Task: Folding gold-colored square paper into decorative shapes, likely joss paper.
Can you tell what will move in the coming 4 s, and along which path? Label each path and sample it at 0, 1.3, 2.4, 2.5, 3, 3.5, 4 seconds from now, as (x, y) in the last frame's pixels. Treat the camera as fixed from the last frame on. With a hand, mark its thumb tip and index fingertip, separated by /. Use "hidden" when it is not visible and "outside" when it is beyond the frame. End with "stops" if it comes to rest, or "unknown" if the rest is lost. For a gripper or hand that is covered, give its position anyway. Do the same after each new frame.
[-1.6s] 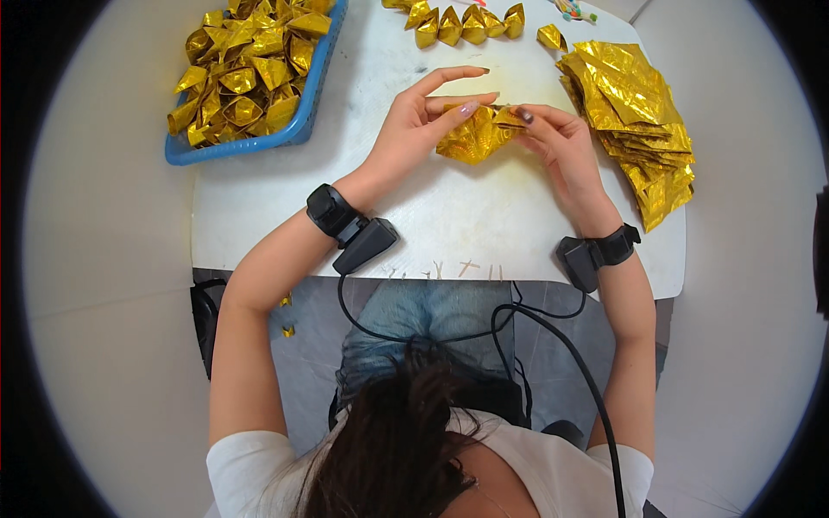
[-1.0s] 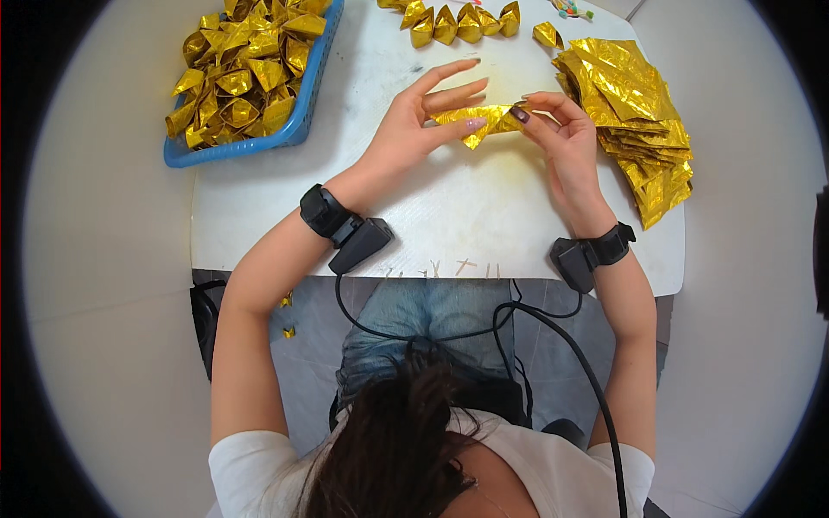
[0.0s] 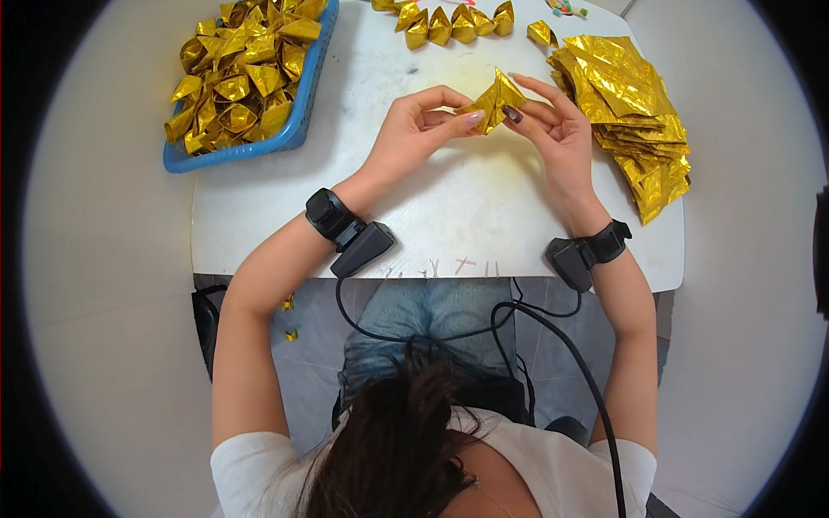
gold foil paper ingot: (494, 101) (487, 103) (450, 60) (448, 36) stops
gold foil paper sheet: (617, 79) (617, 79) (617, 79) (617, 79) (611, 80) (546, 51) (486, 90)
left hand: (478, 122)/(477, 113) (482, 123)/(461, 107) (423, 78)/(426, 64) (418, 75)/(407, 51) (418, 90)/(419, 63) (448, 86)/(446, 55) (461, 102)/(460, 96)
right hand: (514, 116)/(512, 83) (509, 116)/(513, 97) (500, 130)/(495, 104) (499, 147)/(492, 129) (606, 117)/(603, 91) (583, 82)/(580, 70) (535, 95)/(544, 81)

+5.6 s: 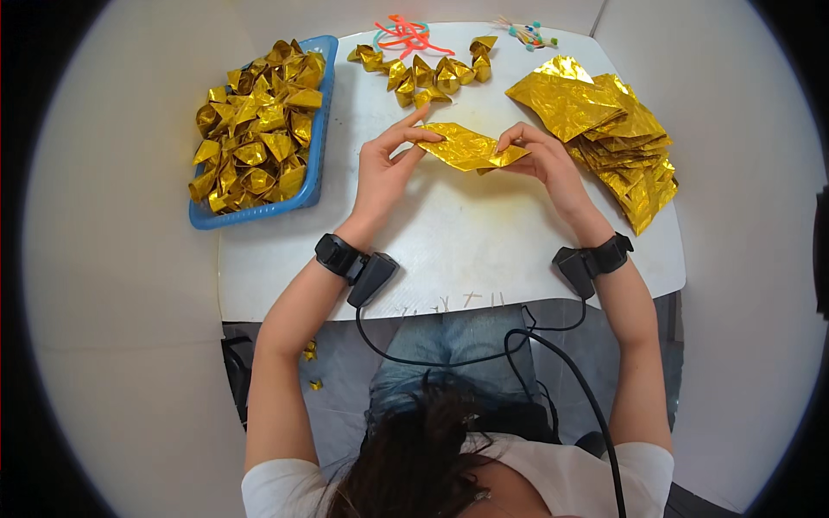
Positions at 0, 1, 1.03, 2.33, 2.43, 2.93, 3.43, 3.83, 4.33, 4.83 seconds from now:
gold foil paper sheet: (466, 148) (456, 149) (456, 144) (474, 156) (480, 152) (462, 160) (467, 153) (486, 149) (474, 155) (467, 162)
left hand: (428, 147)/(439, 140) (442, 142)/(462, 135) (438, 137)/(460, 131) (469, 192)/(490, 163) (476, 181)/(491, 151) (446, 144)/(472, 143) (452, 168)/(452, 140) (467, 166)/(465, 164) (468, 175)/(448, 161) (471, 184)/(469, 146)
right hand: (512, 155)/(507, 145) (494, 180)/(477, 155) (491, 182)/(474, 158) (506, 152)/(502, 132) (512, 149)/(511, 127) (505, 156)/(497, 138) (503, 160)/(497, 146) (506, 157)/(496, 150) (498, 156)/(492, 150) (485, 171)/(477, 167)

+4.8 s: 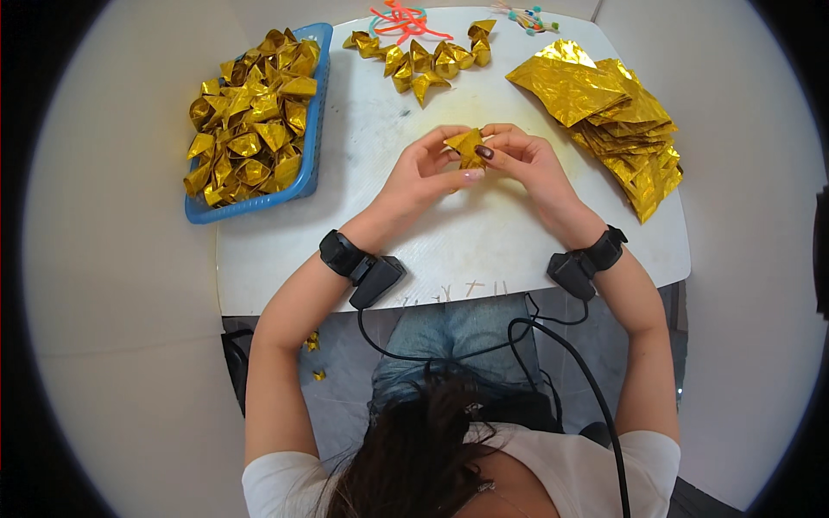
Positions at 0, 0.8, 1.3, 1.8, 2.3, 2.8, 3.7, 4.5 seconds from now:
gold foil paper sheet: (468, 148) (459, 127) (416, 97) (416, 97) (416, 97) (416, 97) (416, 97) hidden
gold foil paper sheet: (563, 89) (563, 89) (563, 89) (484, 61) (547, 76) (505, 122) (446, 132) (451, 102)
gold foil sheet with brown back: hidden hidden hidden (490, 70) (427, 78) (677, 107) (652, 133) (652, 133)
left hand: (472, 170)/(469, 131) (432, 135)/(438, 116) (403, 120)/(398, 105) (419, 113)/(405, 88) (380, 98)/(387, 98) (565, 81)/(544, 28) (394, 112)/(411, 100) (408, 113)/(407, 102)
right hand: (486, 156)/(478, 153) (485, 169)/(493, 119) (506, 139)/(485, 82) (545, 67)/(538, 59) (582, 82)/(580, 77) (545, 95)/(541, 82) (517, 139)/(491, 126) (506, 132)/(505, 79)

